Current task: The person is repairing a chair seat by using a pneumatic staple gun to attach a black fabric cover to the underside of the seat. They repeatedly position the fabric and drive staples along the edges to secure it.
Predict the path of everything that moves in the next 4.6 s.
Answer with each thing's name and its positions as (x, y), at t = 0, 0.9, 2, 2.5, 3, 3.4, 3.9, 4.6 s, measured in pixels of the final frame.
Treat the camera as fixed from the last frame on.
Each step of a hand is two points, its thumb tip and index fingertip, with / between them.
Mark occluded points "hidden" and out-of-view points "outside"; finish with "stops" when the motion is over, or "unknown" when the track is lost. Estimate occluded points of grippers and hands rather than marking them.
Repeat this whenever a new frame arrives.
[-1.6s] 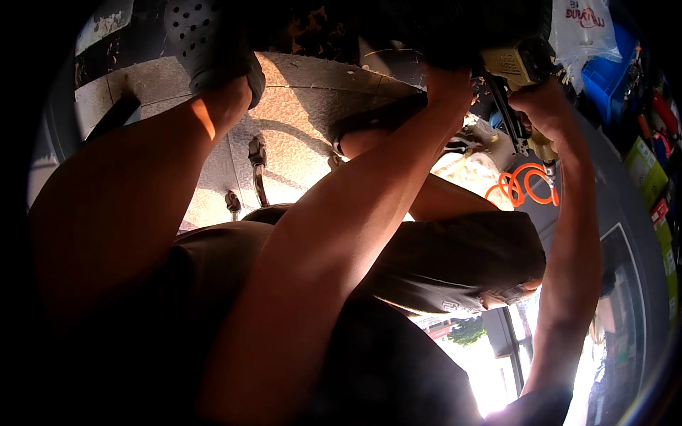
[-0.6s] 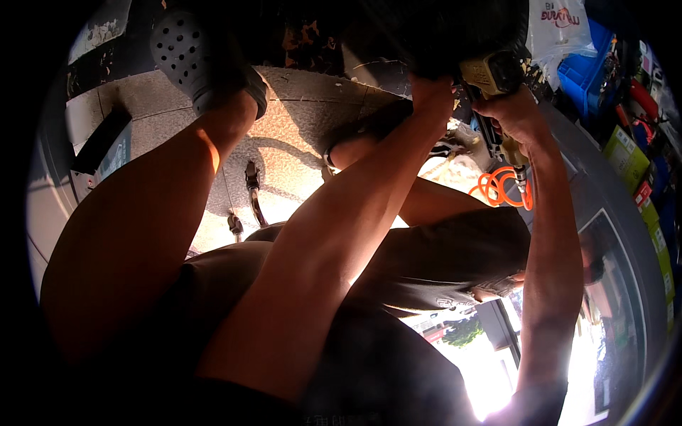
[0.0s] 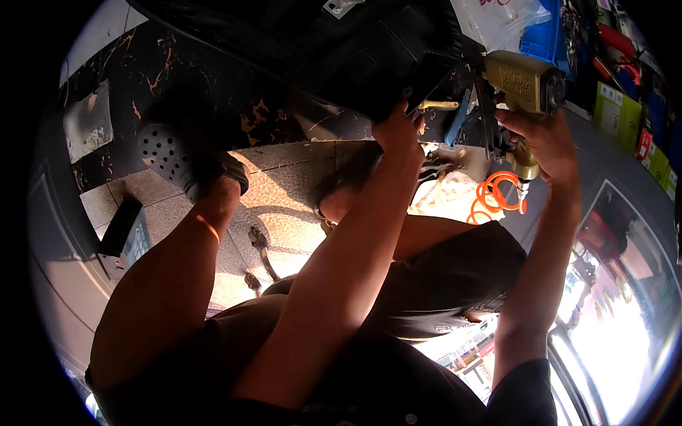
black seat with red piping: (341, 43) (315, 1) hidden hidden hidden hidden hidden (551, 73)
gold pneumatic staple gun: (522, 91) (542, 136) (518, 65) (520, 54) (540, 71) (530, 76) (521, 68) (544, 63)
left hand: (404, 99)/(390, 99) (366, 120)/(355, 118) unknown
right hand: (497, 113)/(498, 98) (535, 106)/(536, 97) (505, 88)/(511, 79) (509, 77)/(513, 69) (524, 95)/(526, 87) (518, 98)/(519, 87) (507, 91)/(508, 83) (523, 85)/(523, 77)

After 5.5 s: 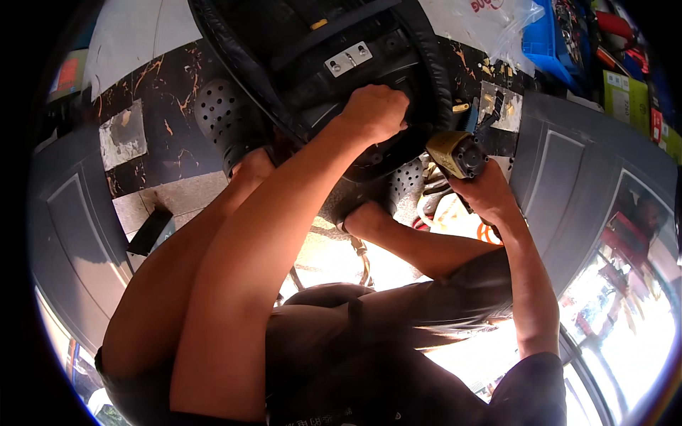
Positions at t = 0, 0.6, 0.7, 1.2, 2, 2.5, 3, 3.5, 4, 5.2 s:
black seat with red piping: (325, 59) (337, 80) (340, 83) (338, 92) (342, 102) (340, 103) (339, 90) (336, 95) (336, 81) (321, 63)
gold pneumatic staple gun: (458, 155) (451, 150) (452, 148) (453, 146) (447, 141) (444, 140) (469, 150) (456, 139) (471, 144) (468, 151)
left hand: (401, 128)/(396, 118) (400, 130)/(401, 131) (401, 130)/(401, 131) (402, 121)/(402, 124) (406, 122)/(411, 122) (406, 122)/(410, 121) (403, 123)/(406, 125) (408, 131)/(402, 124) (399, 124)/(401, 125) (437, 111)/(419, 110)
right hand: (454, 179)/(454, 169) (447, 169)/(446, 160) (447, 168)/(446, 158) (447, 170)/(447, 150) (448, 167)/(448, 160) (445, 164)/(449, 158) (468, 172)/(468, 159) (458, 159)/(461, 156) (466, 166)/(466, 151) (477, 162)/(469, 142)

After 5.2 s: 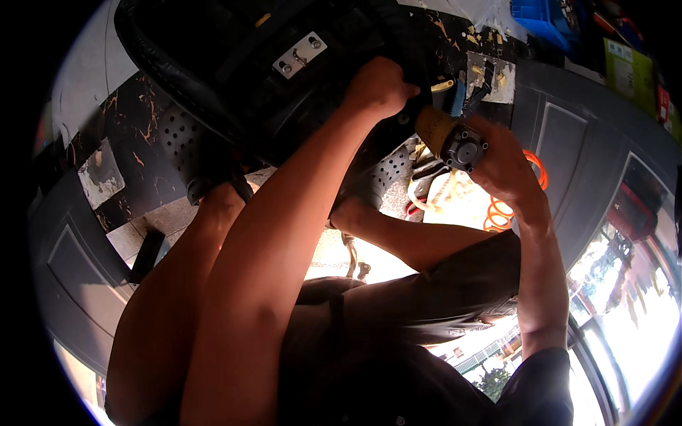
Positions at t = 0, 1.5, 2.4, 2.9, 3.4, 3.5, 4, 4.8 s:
black seat with red piping: (277, 59) (272, 56) (271, 59) (270, 57) (271, 59) (270, 59) (268, 58) (282, 31)
gold pneumatic staple gun: (452, 140) (435, 143) (434, 142) (434, 134) (438, 129) (433, 128) (430, 123) (551, 126)
left hand: (415, 93)/(395, 93) (406, 101)/(396, 100) (404, 101)/(394, 101) (401, 98)/(395, 98) (405, 99)/(395, 97) (403, 98)/(393, 97) (397, 104)/(391, 101) (398, 68)/(399, 54)
right hand: (463, 152)/(453, 129) (446, 160)/(439, 125) (453, 131)/(446, 118) (454, 127)/(444, 115) (463, 123)/(444, 99) (458, 120)/(442, 98) (453, 113)/(443, 102) (537, 145)/(555, 122)

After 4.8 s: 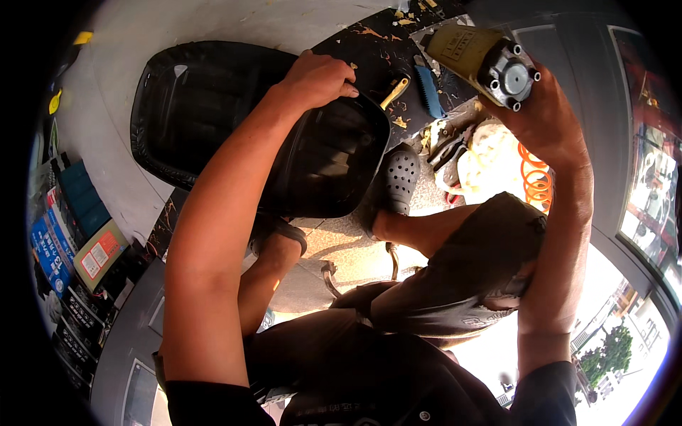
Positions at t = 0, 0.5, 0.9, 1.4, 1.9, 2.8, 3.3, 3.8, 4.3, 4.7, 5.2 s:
black seat with red piping: (250, 122) (244, 131) (253, 131) (253, 116) (246, 110) (237, 118) (237, 109) (227, 115) (224, 113) (216, 120) (215, 121)
gold pneumatic staple gun: (485, 64) (446, 22) (422, 58) (395, 125) (363, 87) (337, 116) (346, 102) (341, 102) (338, 104) (340, 89) (333, 93)
left hand: (350, 95)/(346, 81) (345, 99)/(339, 73) (171, 159)/(167, 184) (183, 147)/(195, 151) (181, 140)/(188, 136) (172, 135)/(179, 127) (175, 134)/(172, 131) (170, 133)/(170, 127) (169, 130)/(168, 122) (161, 124)/(159, 113) (162, 126)/(158, 116)
right hand: (478, 95)/(490, 56) (468, 57)/(459, 28) (445, 89)/(433, 43) (415, 122)/(375, 95) (376, 95)/(346, 65) (348, 120)/(330, 102) (358, 117)/(334, 92) (356, 103)/(328, 87) (353, 105)/(327, 87) (348, 100)/(328, 78) (339, 97)/(317, 80)

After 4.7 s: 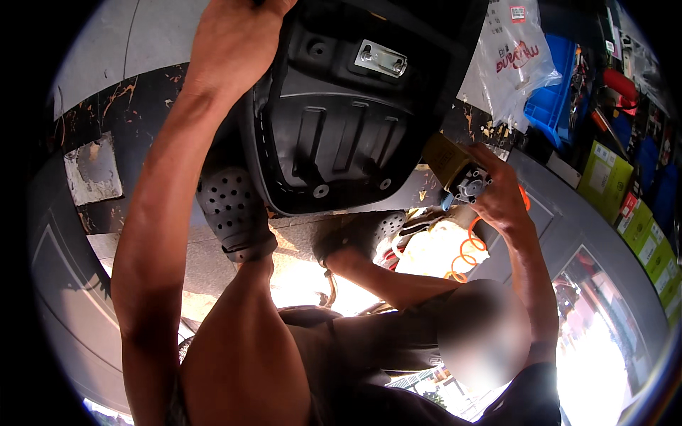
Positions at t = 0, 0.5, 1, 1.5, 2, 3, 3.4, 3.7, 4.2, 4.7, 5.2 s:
black seat with red piping: (364, 75) (360, 72) (354, 68) (352, 69) (364, 75) (375, 110) (385, 121) (394, 138) (396, 144) (400, 147) (380, 187)
gold pneumatic staple gun: (458, 170) (449, 166) (479, 180) (474, 149) (468, 158) (460, 160) (467, 160) (460, 178) (456, 173) (467, 186) (443, 190)
left hand: outside outside outside outside outside outside outside (417, 5)/outside (422, 19)/outside (434, 33)/outside (442, 47)/outside
right hand: (455, 183)/(457, 152) (449, 173)/(447, 142) (464, 204)/(472, 177) (473, 165)/(475, 140) (469, 176)/(471, 150) (455, 178)/(460, 163) (461, 184)/(464, 167) (453, 195)/(456, 177) (449, 193)/(454, 177) (452, 205)/(459, 185) (441, 205)/(446, 183)

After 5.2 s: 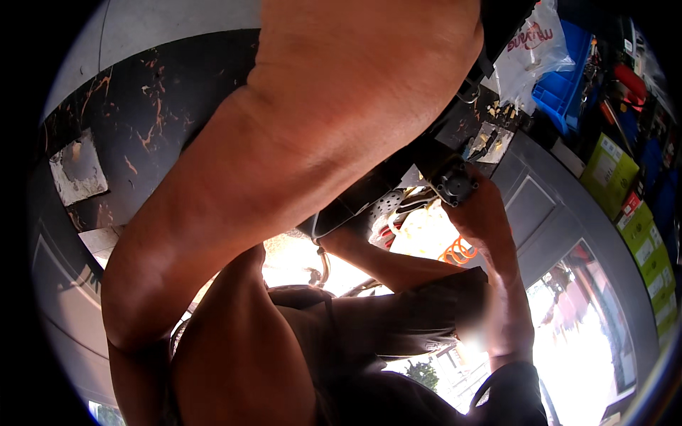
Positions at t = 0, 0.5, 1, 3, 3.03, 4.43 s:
gold pneumatic staple gun: (445, 174) (452, 180) (467, 203) (446, 216) (448, 217) hidden
left hand: (463, 21)/outside (497, 46)/outside (519, 82)/outside (526, 178)/(561, 79) (526, 182)/(562, 81) (528, 188)/(568, 94)
right hand: (442, 189)/(449, 166) (441, 192)/(448, 173) (445, 199)/(454, 185) (423, 214)/(433, 198) (421, 214)/(432, 198) (429, 219)/(440, 190)

